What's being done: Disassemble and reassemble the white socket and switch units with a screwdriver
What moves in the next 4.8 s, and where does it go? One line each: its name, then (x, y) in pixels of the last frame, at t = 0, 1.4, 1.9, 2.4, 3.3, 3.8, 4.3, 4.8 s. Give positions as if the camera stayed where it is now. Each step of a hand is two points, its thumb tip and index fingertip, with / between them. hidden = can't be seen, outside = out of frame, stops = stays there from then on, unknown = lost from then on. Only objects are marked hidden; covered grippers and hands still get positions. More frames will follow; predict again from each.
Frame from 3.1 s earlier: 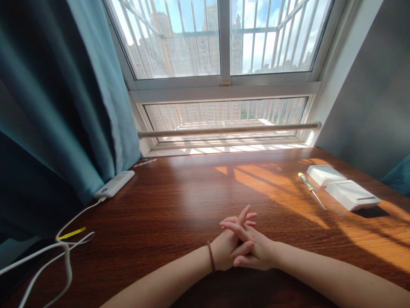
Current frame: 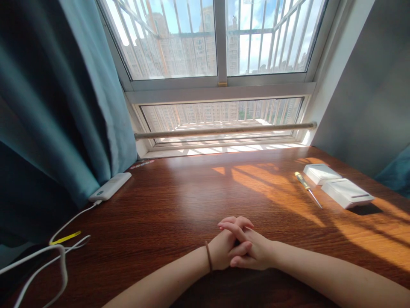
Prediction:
white switch unit with dark inner mechanism: (347, 194) (347, 194) (341, 188) (334, 182) (233, 191) (232, 194) stops
white square faceplate frame: (348, 190) (348, 190) (341, 184) (334, 178) (232, 185) (232, 189) stops
white rocker switch cover: (353, 189) (353, 189) (347, 183) (340, 176) (237, 184) (236, 188) stops
white rocker switch cover: (343, 190) (343, 190) (336, 184) (328, 177) (228, 185) (228, 189) stops
right hand: (232, 272)/(221, 227) (368, 181)/(364, 186) unknown

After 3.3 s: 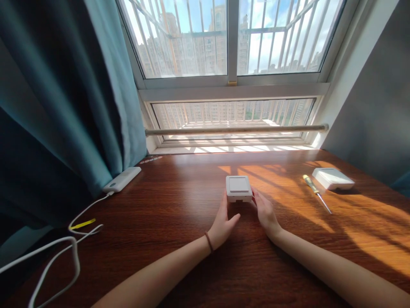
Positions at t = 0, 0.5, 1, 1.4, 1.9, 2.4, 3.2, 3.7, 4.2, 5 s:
yellow and gray screwdriver: (315, 189) (315, 189) (315, 189) (315, 189) (315, 189) (315, 189) (309, 181) (290, 178) (282, 188) (279, 193)
left hand: (240, 215)/(227, 189) (241, 218)/(228, 191) (241, 219)/(228, 193) (241, 218)/(230, 193) (240, 218)/(232, 193) (233, 213)/(223, 193) (238, 206)/(227, 177) (238, 205)/(229, 179) stops

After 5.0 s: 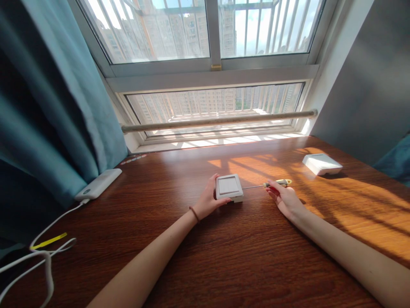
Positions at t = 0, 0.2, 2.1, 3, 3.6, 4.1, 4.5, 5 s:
white switch unit with dark inner mechanism: (229, 188) (230, 189) (230, 193) (231, 195) (231, 199) stops
yellow and gray screwdriver: (270, 184) (269, 184) (283, 183) (272, 181) (271, 187) (271, 186) (266, 188) (272, 192)
white square faceplate frame: (229, 186) (228, 183) (259, 174) stops
white rocker switch cover: (233, 184) (233, 184) (233, 188) (233, 190) (233, 194) stops
white rocker switch cover: (224, 186) (225, 186) (224, 188) (224, 191) (224, 197) stops
left hand: (229, 200)/(219, 175) (228, 199)/(219, 175) (231, 203)/(220, 178) (233, 204)/(229, 179) (236, 206)/(232, 186) stops
right hand: (268, 182)/(271, 183) (268, 182)/(271, 183) (276, 179)/(270, 170) (268, 182)/(264, 181) (265, 188)/(262, 189) (265, 187)/(264, 190) (262, 187)/(264, 189) (265, 194)/(264, 195)

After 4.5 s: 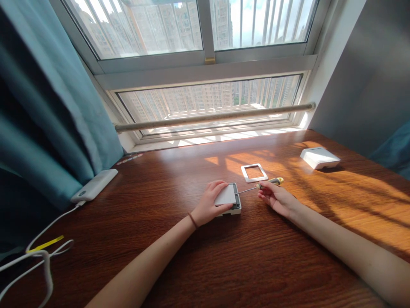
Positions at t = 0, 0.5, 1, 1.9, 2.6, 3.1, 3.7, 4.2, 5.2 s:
yellow and gray screwdriver: (263, 185) (268, 188) (263, 188) (270, 190) (264, 218) (282, 180) (281, 177) (281, 178) (279, 182)
white rocker switch cover: (230, 193) (230, 193) (230, 193) (230, 192) (230, 194) (257, 169) (258, 170) (260, 171) (256, 173)
right hand: (259, 183)/(261, 185) (261, 190)/(260, 191) (258, 185)/(260, 189) (265, 184)/(269, 194) (253, 216)/(235, 201) (273, 173)/(265, 170) (272, 172)/(265, 168) (269, 174)/(265, 165) (265, 175)/(261, 173)

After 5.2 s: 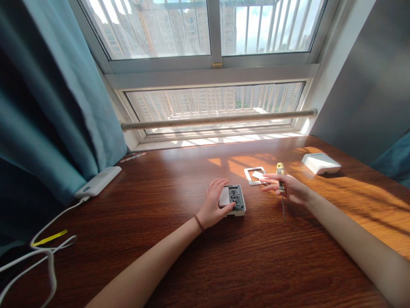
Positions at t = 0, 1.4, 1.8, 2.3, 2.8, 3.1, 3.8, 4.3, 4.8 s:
yellow and gray screwdriver: (282, 185) (261, 191) (258, 191) (272, 204) (272, 201) (278, 187) (276, 188) stops
white rocker switch cover: (224, 197) (225, 197) (224, 195) (225, 193) (242, 180) (255, 174) (255, 176) (253, 175) (252, 176)
left hand: (234, 203)/(231, 182) (230, 207)/(229, 188) (229, 208)/(226, 187) (232, 205)/(224, 182) (238, 212)/(225, 178) stops
right hand: (269, 177)/(264, 176) (255, 190)/(256, 194) (255, 187)/(256, 190) (262, 197)/(263, 198) (262, 198)/(247, 187) (269, 183)/(264, 176) (263, 183)/(260, 175) (261, 185)/(258, 176) (264, 187)/(259, 181)

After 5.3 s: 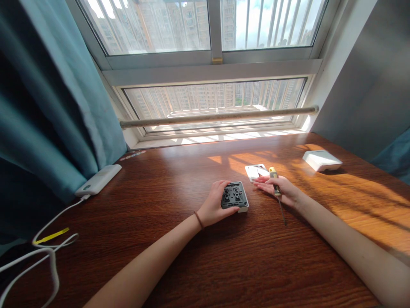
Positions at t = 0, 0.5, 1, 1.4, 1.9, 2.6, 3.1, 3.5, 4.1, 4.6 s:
yellow and gray screwdriver: (276, 187) (276, 187) (265, 164) (261, 167) (260, 170) (257, 167) (257, 170) (256, 167) (254, 170) (256, 166)
right hand: (264, 184)/(260, 179) (265, 183)/(261, 177) (257, 165)/(262, 168) (252, 168)/(261, 175) (250, 180)/(257, 174) (248, 171)/(252, 171) (255, 177)/(249, 170) (247, 174)/(254, 174) (249, 179)/(250, 174) (248, 175)/(254, 171)

